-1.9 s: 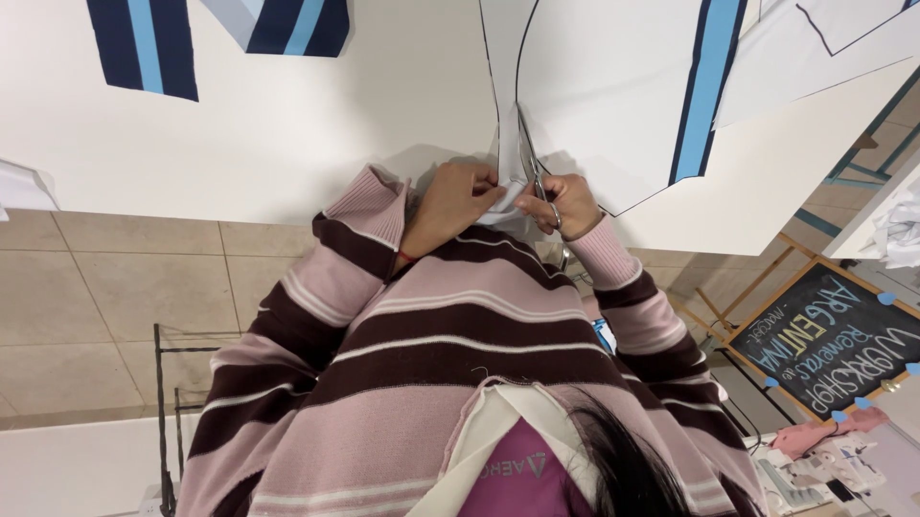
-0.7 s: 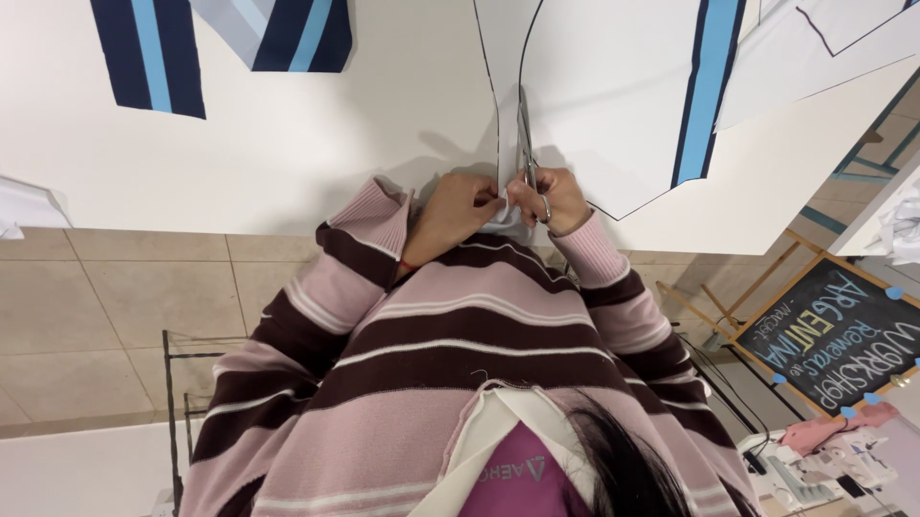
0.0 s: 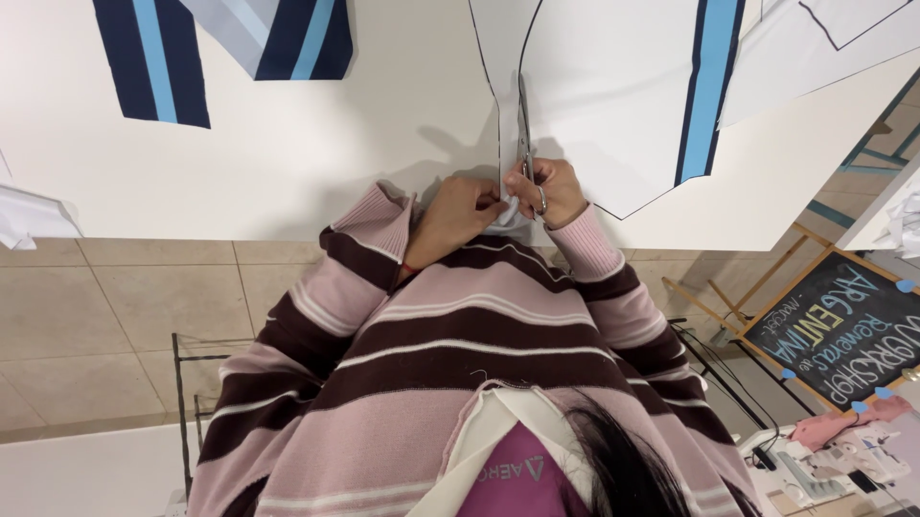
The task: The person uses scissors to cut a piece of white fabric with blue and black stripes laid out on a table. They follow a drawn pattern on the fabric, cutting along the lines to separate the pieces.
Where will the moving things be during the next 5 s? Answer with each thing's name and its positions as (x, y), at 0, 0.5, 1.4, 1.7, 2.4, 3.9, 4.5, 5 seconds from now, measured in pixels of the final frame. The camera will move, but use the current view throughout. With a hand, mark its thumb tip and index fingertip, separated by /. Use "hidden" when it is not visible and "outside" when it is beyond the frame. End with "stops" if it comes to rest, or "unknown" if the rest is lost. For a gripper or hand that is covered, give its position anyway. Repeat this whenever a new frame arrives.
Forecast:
metal scissors: (528, 149) (525, 146) (526, 142) (550, 151) (634, 201) (498, 181) (492, 176) (493, 174)
white sleeve piece with blue stripe: (625, 93) (625, 93) (625, 93) (625, 93) (579, 96) (609, 129) stops
white fabric sheet with printed sleeve pattern: (507, 136) (508, 121) (507, 111) (481, 162) (428, 138) (459, 96) (459, 92) (462, 89)
left hand: (503, 207)/(498, 204) (506, 212)/(501, 208) (510, 211)/(508, 206) (461, 165)/(455, 164) (500, 78)/outside (463, 179)/(461, 187) (465, 186)/(461, 194) (466, 185)/(459, 194)
right hand: (507, 175)/(513, 191) (505, 167)/(509, 191) (503, 156)/(509, 178) (527, 184)/(524, 188) (592, 200)/(658, 176) (482, 205)/(482, 215) (466, 202)/(478, 212) (467, 201)/(478, 212)

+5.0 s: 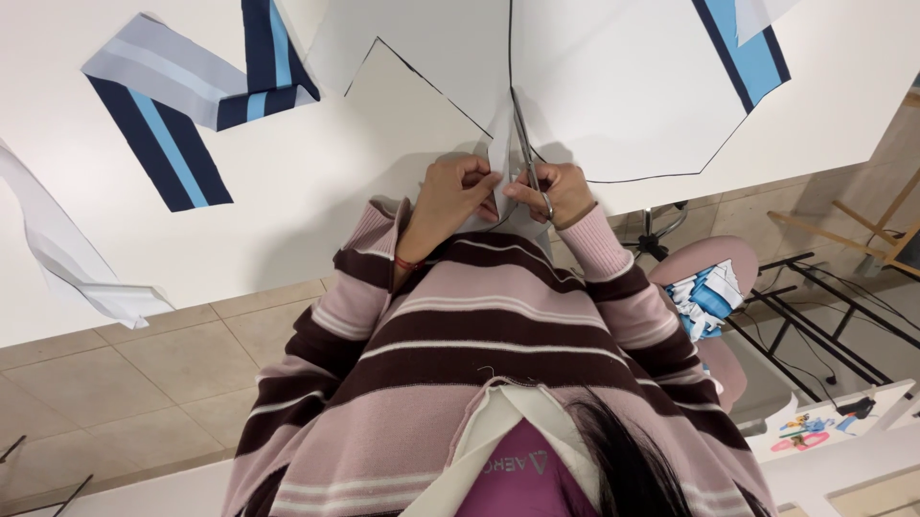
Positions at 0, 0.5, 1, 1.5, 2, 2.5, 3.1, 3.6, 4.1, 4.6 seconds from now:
metal scissors: (526, 155) (528, 142) (528, 142) (527, 130) (525, 127) (528, 105) (525, 93) (525, 86) (527, 83) (537, 71)
white fabric sheet with printed sleeve pattern: (471, 83) (474, 77) (472, 72) (476, 72) (476, 67) (476, 50) (476, 45) (476, 44) (479, 7) (479, 7)
left hand: (498, 175)/(495, 185) (498, 177)/(497, 185) (501, 175)/(499, 187) (499, 176)/(499, 187) (500, 176)/(500, 187) (500, 178)/(501, 186) (498, 180)/(499, 189) (501, 181)/(501, 190) (492, 112)/(489, 54) (497, 126)/(478, 44)
right hand: (506, 189)/(521, 197) (506, 170)/(517, 187) (504, 168)/(519, 185) (502, 153)/(514, 176) (500, 152)/(517, 173) (505, 125)/(513, 154) (502, 113)/(510, 145) (499, 108)/(509, 139) (503, 107)/(510, 140) (509, 92)/(518, 127)

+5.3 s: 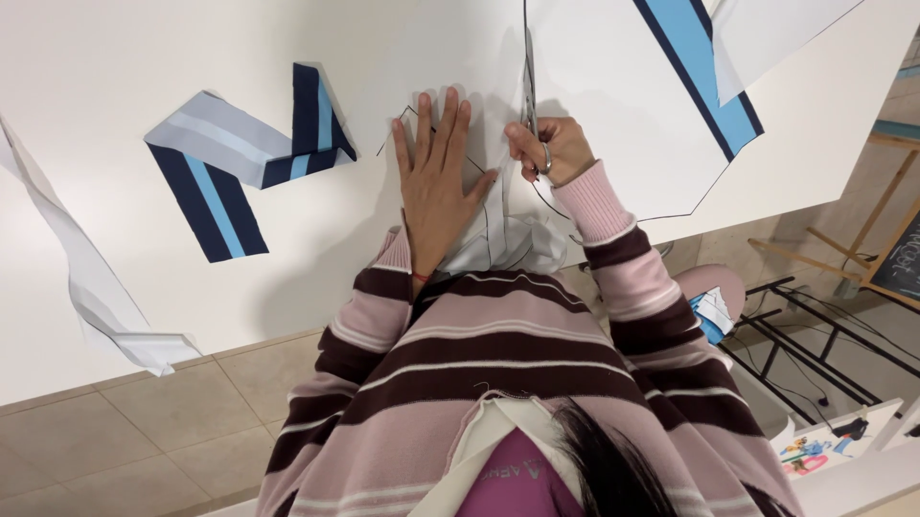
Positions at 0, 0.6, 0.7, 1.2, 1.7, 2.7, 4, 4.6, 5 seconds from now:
metal scissors: (530, 108) (532, 95) (533, 89) (536, 87) (533, 77) (560, 102) outside (652, 117) (696, 126)
white sleeve piece with blue stripe: (632, 103) (632, 103) (632, 103) (632, 103) (632, 103) (632, 103) (525, 58) (638, 64) (609, 80)
white fabric sheet with printed sleeve pattern: (467, 75) (467, 75) (467, 75) (467, 75) (467, 75) (433, 58) outside (439, 70) (441, 135)
left hand: (491, 175)/(462, 102) (493, 176)/(460, 101) (492, 177)/(459, 102) (494, 177)/(459, 102) (493, 181)/(460, 106) (410, 140)/(399, 70) (350, 27)/outside (454, 175)/(451, 119) (453, 217)/(456, 174)
right hand: (507, 127)/(517, 157) (509, 116)/(519, 146) (508, 113)/(518, 143) (510, 110)/(525, 138) (509, 97)/(523, 129) (532, 136)/(539, 133) (533, 11)/outside (626, 137)/(666, 107) (658, 143)/(708, 117)

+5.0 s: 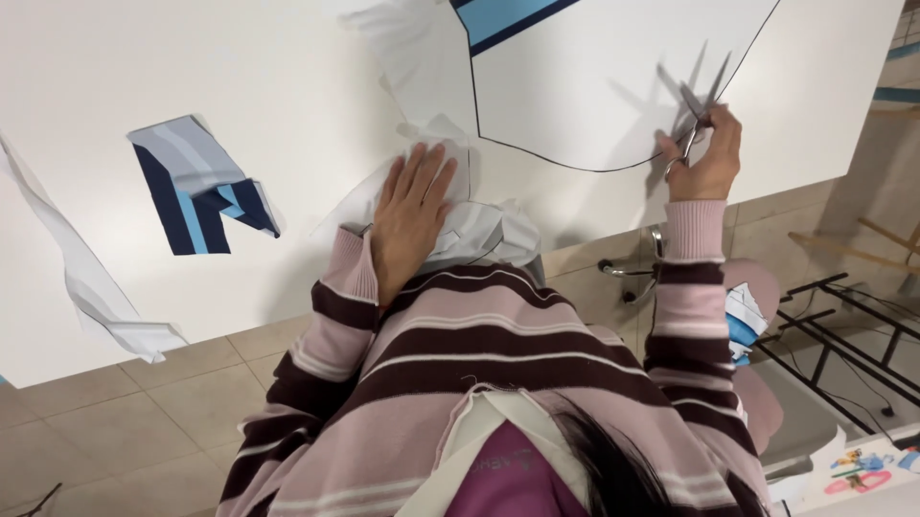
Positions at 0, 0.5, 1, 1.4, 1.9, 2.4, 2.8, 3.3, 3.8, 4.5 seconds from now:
metal scissors: (700, 118) (508, 202) (486, 183) (492, 184) (495, 177) (496, 169) (496, 166) (498, 168) (499, 155) (499, 137)
white sleeve piece with blue stripe: (604, 65) (554, 46) stops
white fabric sheet with printed sleeve pattern: (431, 115) (442, 130) (438, 130) (442, 128) (445, 127) (448, 126) (447, 125) (445, 125) (449, 120) (449, 111)
left hand: (449, 205)/(451, 161) (441, 187)/(445, 174) (447, 188)/(448, 175) (449, 188)/(451, 173) (450, 188)/(452, 175) stops
right hand: (661, 136)/(712, 108) (499, 228)/(499, 226) (470, 208)/(476, 212) (470, 210)/(483, 216) (476, 199)/(483, 215) (475, 189)/(482, 207) (478, 187)/(483, 204) (478, 189)/(488, 207) (477, 175)/(490, 196) (479, 156)/(489, 180)

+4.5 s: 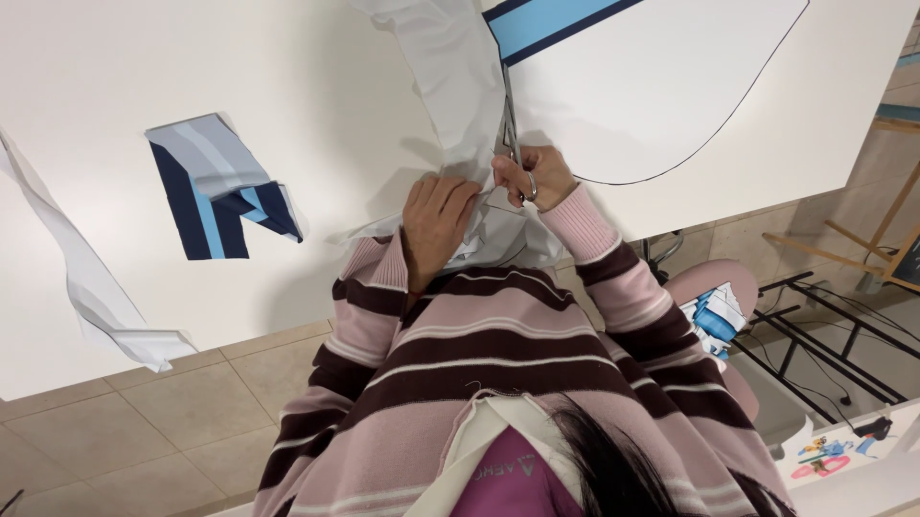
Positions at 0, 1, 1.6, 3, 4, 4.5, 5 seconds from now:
metal scissors: (513, 138) (519, 123) (520, 109) (551, 90) (545, 72) outside (571, 101)
white sleeve piece with blue stripe: (644, 75) (644, 75) (644, 75) (644, 75) (644, 75) (599, 52) (441, 164)
white fabric sheet with printed sleeve pattern: (466, 115) (468, 96) (463, 81) (457, 34) outside outside outside
left hand: (473, 197)/(475, 185) (480, 203)/(480, 191) (480, 206)/(482, 192) (502, 143)/(486, 83) (502, 144)/(489, 84) (470, 176)/(465, 126) (491, 230)/(446, 145)
right hand: (494, 159)/(503, 182) (499, 140)/(511, 168) (503, 131)/(514, 162) (537, 133)/(557, 137) (536, 115)/(556, 122) (674, 31)/outside (543, 142)/(552, 119)

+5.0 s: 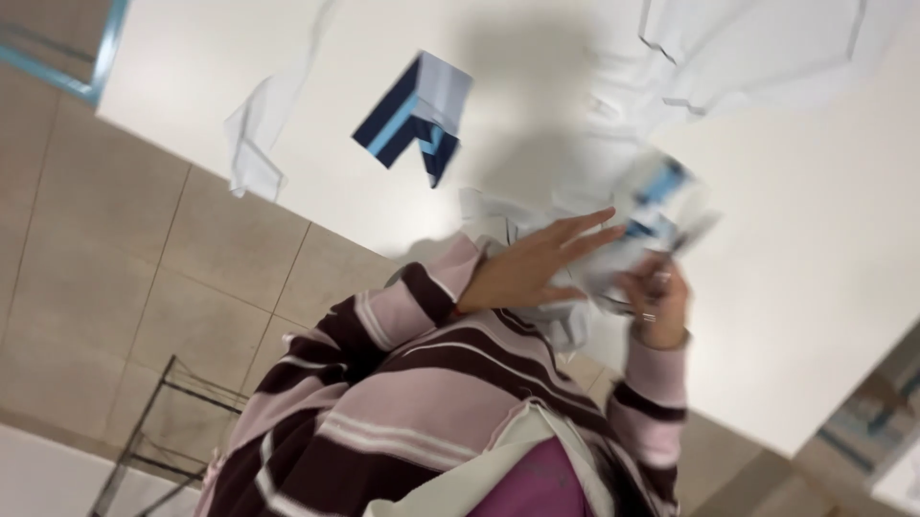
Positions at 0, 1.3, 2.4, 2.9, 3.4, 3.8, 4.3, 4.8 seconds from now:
metal scissors: (664, 266) (692, 334) (761, 333) (717, 312) (782, 202) (656, 246) (662, 312) (607, 317)
white sleeve piece with blue stripe: (650, 223) (329, 78) stops
white fabric sheet with printed sleeve pattern: (676, 79) (668, 105) (568, 151) (553, 136) (519, 127) (554, 135) (539, 127) (539, 127)
white fabric scraps: (262, 122) (262, 122) (262, 122) (262, 122) (262, 122) (262, 122) (159, 108) outside
left hand: (578, 302)/(612, 222) (570, 242)/(599, 210) unknown
right hand: (624, 278)/(643, 267) (672, 335)/(696, 327) (730, 315)/(756, 316) (673, 296)/(732, 289) (751, 197)/(819, 181) (636, 260)/(670, 233) (634, 316)/(649, 301) (585, 307)/(603, 304)

